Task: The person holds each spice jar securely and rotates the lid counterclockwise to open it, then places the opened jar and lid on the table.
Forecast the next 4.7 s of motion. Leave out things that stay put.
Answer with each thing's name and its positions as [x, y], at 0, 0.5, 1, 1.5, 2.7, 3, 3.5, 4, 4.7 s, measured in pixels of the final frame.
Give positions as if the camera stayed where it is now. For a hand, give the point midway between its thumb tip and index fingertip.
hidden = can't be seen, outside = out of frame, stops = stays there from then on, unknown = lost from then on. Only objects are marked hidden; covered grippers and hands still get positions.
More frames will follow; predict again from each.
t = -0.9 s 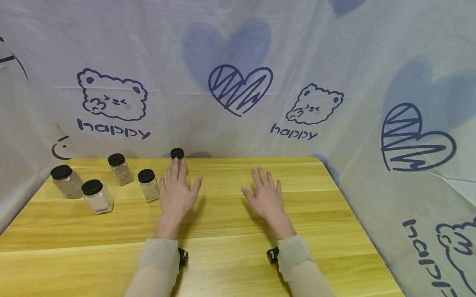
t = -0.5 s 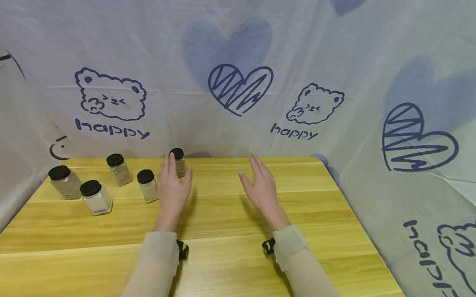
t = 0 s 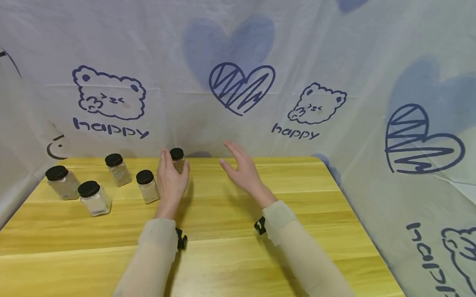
small glass spice jar: [179, 166] [178, 164] [178, 165] [189, 166] [223, 187] [224, 189] stops
black jar lid with white liner: [176, 153] [176, 154] [177, 154] [190, 156] [223, 172] stops
left hand: [178, 155] [180, 156] [180, 156] [191, 159] [221, 177] [221, 180] stops
right hand: [222, 150] [201, 146] [191, 148] [192, 153] [220, 170] stops

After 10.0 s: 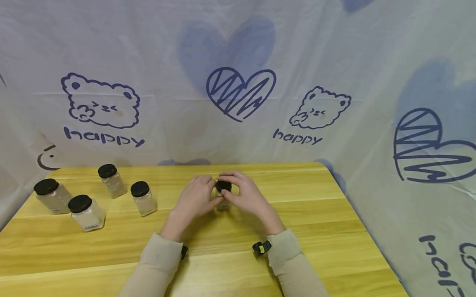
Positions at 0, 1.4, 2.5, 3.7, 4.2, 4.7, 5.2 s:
small glass spice jar: [224, 201] [224, 201] [224, 201] [224, 201] [223, 197] [231, 193] [247, 187]
black jar lid with white liner: [223, 186] [224, 185] [224, 184] [223, 185] [232, 177] [258, 180] [280, 193]
left hand: [219, 190] [219, 191] [218, 191] [218, 191] [220, 192] [226, 189] [243, 183]
right hand: [219, 183] [220, 180] [218, 182] [219, 182] [228, 174] [252, 178] [276, 190]

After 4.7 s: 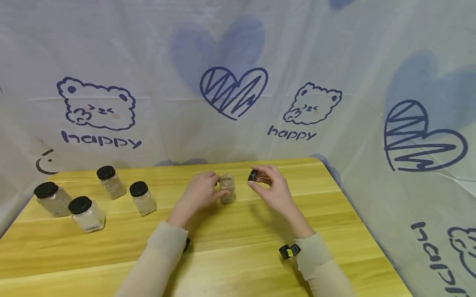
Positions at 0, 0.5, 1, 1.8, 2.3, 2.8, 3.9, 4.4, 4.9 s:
small glass spice jar: [228, 190] [243, 184] [261, 180] [277, 178] stops
black jar lid with white liner: [254, 176] [276, 188] [289, 202] [295, 216] [293, 219] stops
left hand: [224, 186] [240, 180] [257, 176] [272, 175] [273, 175] [274, 175] [258, 169] [225, 169] [170, 167]
right hand: [248, 174] [272, 186] [285, 200] [289, 211] [288, 217] [288, 217] [280, 189] [257, 178] [228, 171]

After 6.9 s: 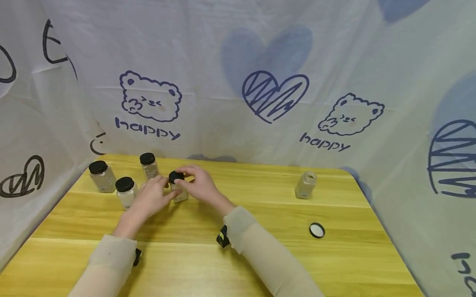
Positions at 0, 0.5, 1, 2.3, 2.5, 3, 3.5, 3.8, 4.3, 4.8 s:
small glass spice jar: [179, 191] [201, 190] [232, 193] [245, 198] stops
black jar lid: [176, 177] [199, 176] [232, 178] [246, 183] stops
left hand: [177, 186] [197, 186] [227, 187] [240, 192] stops
right hand: [177, 174] [198, 174] [229, 177] [242, 181] stops

